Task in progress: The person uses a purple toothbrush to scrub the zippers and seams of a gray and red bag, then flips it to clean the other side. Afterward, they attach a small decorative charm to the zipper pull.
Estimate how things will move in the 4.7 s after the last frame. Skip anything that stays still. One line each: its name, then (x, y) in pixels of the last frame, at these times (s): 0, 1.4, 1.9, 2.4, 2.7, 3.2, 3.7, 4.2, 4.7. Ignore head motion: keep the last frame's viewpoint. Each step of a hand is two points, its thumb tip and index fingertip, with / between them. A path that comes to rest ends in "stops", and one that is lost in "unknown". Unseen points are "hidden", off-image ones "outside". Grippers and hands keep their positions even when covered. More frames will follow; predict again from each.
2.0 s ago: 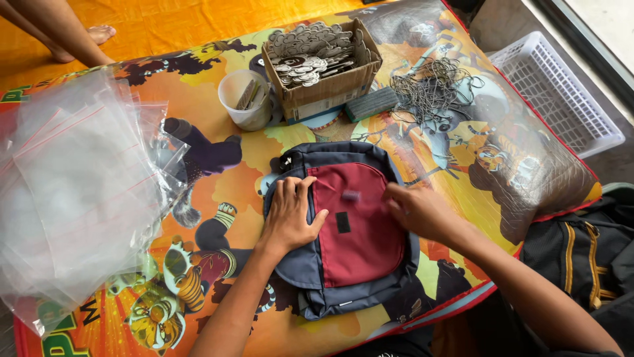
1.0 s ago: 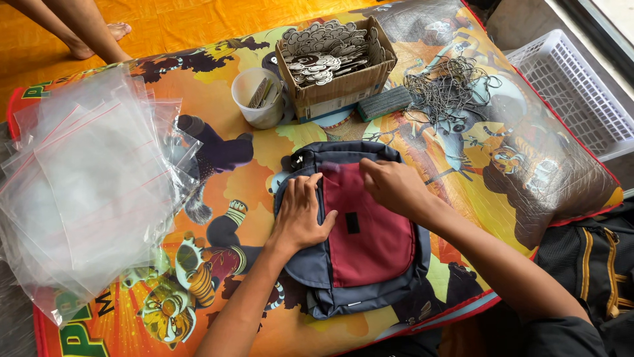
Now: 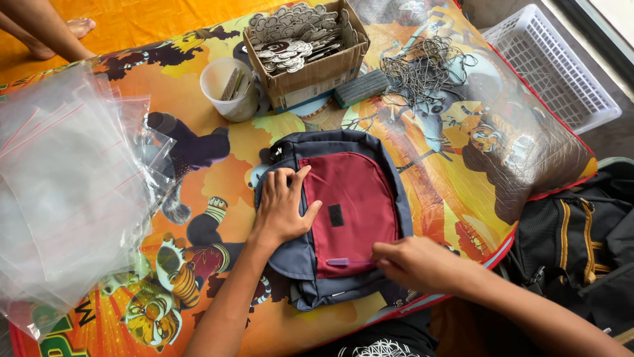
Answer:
purple toothbrush: (369, 262) (339, 170) (333, 263) (347, 261) (336, 206) (373, 208) (412, 191) (424, 195) (438, 238)
left hand: (318, 206)/(308, 169) (274, 180)/(274, 163) (273, 184)/(265, 175) (272, 183)/(266, 175) (271, 185)/(265, 176) (273, 182)/(268, 172) (340, 231)/(345, 209) (360, 228)/(355, 205) (376, 210)/(376, 195)
right hand: (385, 263)/(371, 259) (346, 179)/(348, 174) (342, 261)/(343, 259) (361, 264)/(350, 254) (348, 218)/(341, 210) (385, 218)/(381, 211) (419, 198)/(421, 196) (432, 206)/(433, 202) (453, 250)/(449, 244)

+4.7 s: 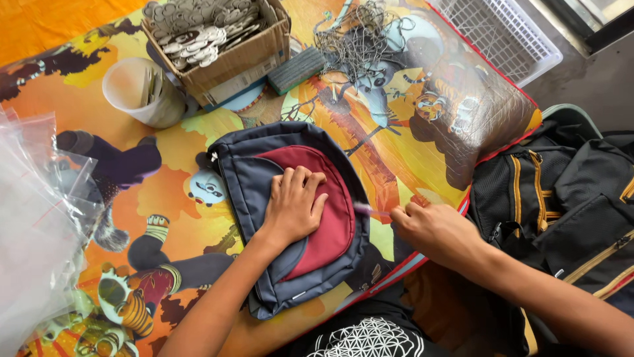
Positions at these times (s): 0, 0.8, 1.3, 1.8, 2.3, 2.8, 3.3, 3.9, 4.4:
purple toothbrush: (391, 215) (354, 264) (388, 227) (392, 218) (351, 154) (378, 201) (379, 170) (378, 225) (362, 195)
left hand: (325, 197)/(324, 182) (322, 198)/(319, 182) (324, 197)/(323, 180) (324, 197)/(323, 181) (325, 198)/(323, 182) (326, 200)/(326, 183) (325, 200)/(325, 184) (340, 196)/(348, 195) (339, 195)/(346, 193)
right hand: (407, 225)/(402, 220) (368, 268)/(369, 260) (395, 233)/(403, 223) (395, 220)/(406, 220) (353, 160)/(358, 159) (380, 208)/(389, 209) (384, 180)/(392, 182) (382, 236)/(383, 238) (366, 208)/(368, 208)

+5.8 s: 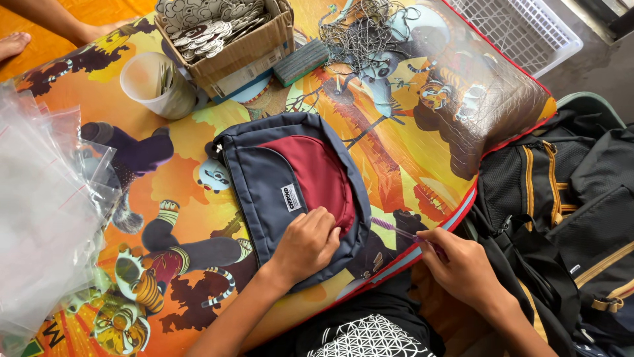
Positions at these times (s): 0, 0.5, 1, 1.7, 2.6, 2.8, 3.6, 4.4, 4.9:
gray and red bag: (294, 198) (295, 201) (295, 200) (301, 203) (294, 207) (287, 212) (290, 204) (286, 202) (281, 198)
purple toothbrush: (412, 236) (381, 283) (388, 233) (357, 136) (361, 227) (368, 205) (328, 124) (299, 137) (259, 165)
left hand: (338, 227)/(330, 233) (337, 224)/(326, 229) (341, 228)/(329, 231) (313, 177)/(304, 144) (257, 227)/(272, 206) (252, 234)/(266, 217) (242, 197)/(223, 188) (233, 186)/(228, 204) (222, 185)/(218, 201)
right hand: (425, 247)/(421, 239) (398, 284)/(400, 285) (406, 238)/(408, 238) (362, 146)/(367, 142) (357, 195)/(360, 199) (347, 192)/(358, 203) (316, 147)/(333, 141) (297, 152)/(317, 139) (266, 162)/(269, 165)

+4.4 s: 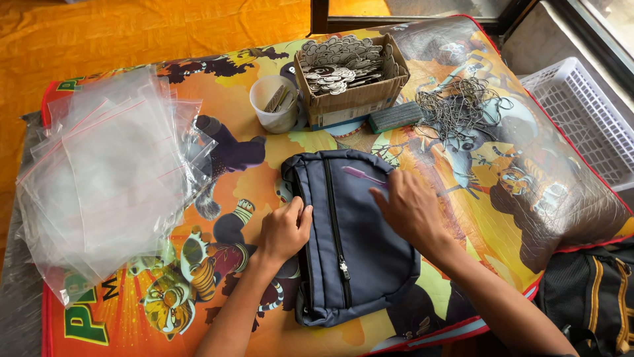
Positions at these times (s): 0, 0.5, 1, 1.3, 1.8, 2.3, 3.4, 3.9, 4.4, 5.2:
purple toothbrush: (378, 181) (340, 195) (338, 214) (338, 208) (338, 201) (338, 222) (340, 244) (339, 245) (338, 249) (344, 256)
left hand: (310, 207)/(299, 222) (298, 203)/(290, 216) (295, 201)/(289, 215) (295, 200)/(289, 213) (298, 225)/(287, 239) (295, 221)/(287, 239) (297, 237)/(288, 254) (298, 235)/(289, 250) (298, 259)/(290, 267) (304, 260)/(295, 266)
right hand: (373, 194)/(394, 188) (348, 195)/(349, 198) (341, 208)/(348, 215) (344, 203)/(348, 209) (346, 197)/(350, 205) (340, 219)/(347, 219) (343, 243)/(354, 248) (345, 242)/(355, 248) (344, 248)/(351, 252) (349, 254)/(353, 255)

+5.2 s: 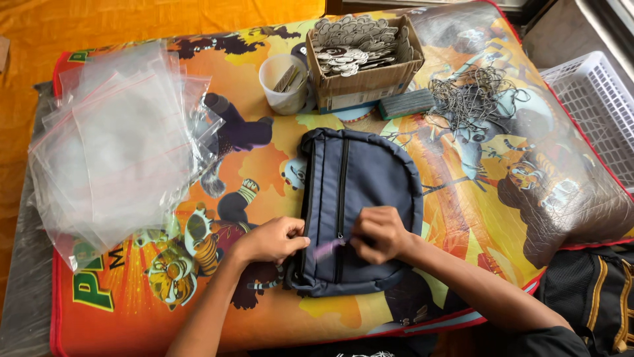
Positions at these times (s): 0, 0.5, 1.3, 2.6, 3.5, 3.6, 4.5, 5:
purple toothbrush: (347, 239) (355, 152) (351, 157) (381, 148) (354, 144) (349, 145) (432, 208) (431, 207)
left hand: (307, 242)/(297, 247) (313, 167)/(306, 177) (309, 167)/(302, 175) (361, 193)/(362, 180) (357, 194)/(369, 181) (357, 193)/(369, 181) (358, 197)/(371, 181) (358, 199)/(370, 182)
right hand: (352, 238)/(356, 239) (356, 154)/(364, 153) (355, 156)/(364, 163) (387, 155)/(388, 150) (359, 149)/(368, 147) (350, 148)/(360, 146) (435, 217)/(440, 217) (432, 217)/(440, 217)

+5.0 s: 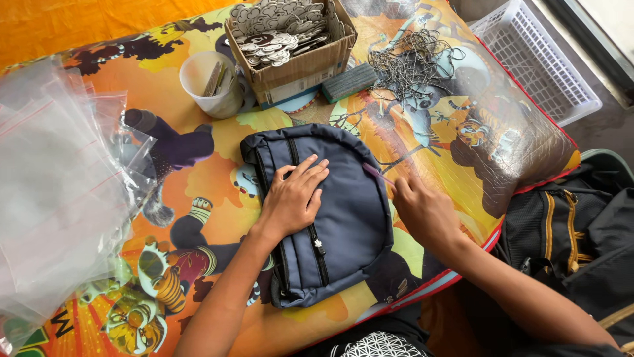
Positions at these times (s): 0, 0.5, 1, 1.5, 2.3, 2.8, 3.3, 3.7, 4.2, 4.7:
purple toothbrush: (392, 184) (415, 235) (346, 271) (340, 276) (343, 276) (396, 234) (398, 216) (403, 211) (375, 168) (369, 153)
right hand: (395, 194)/(402, 192) (420, 239)/(430, 231) (353, 273)/(356, 269) (348, 279)/(354, 273) (351, 277)/(360, 275) (401, 230)/(409, 231) (405, 219)/(408, 214) (412, 221)/(415, 219) (375, 174)/(382, 171) (370, 156)/(376, 153)

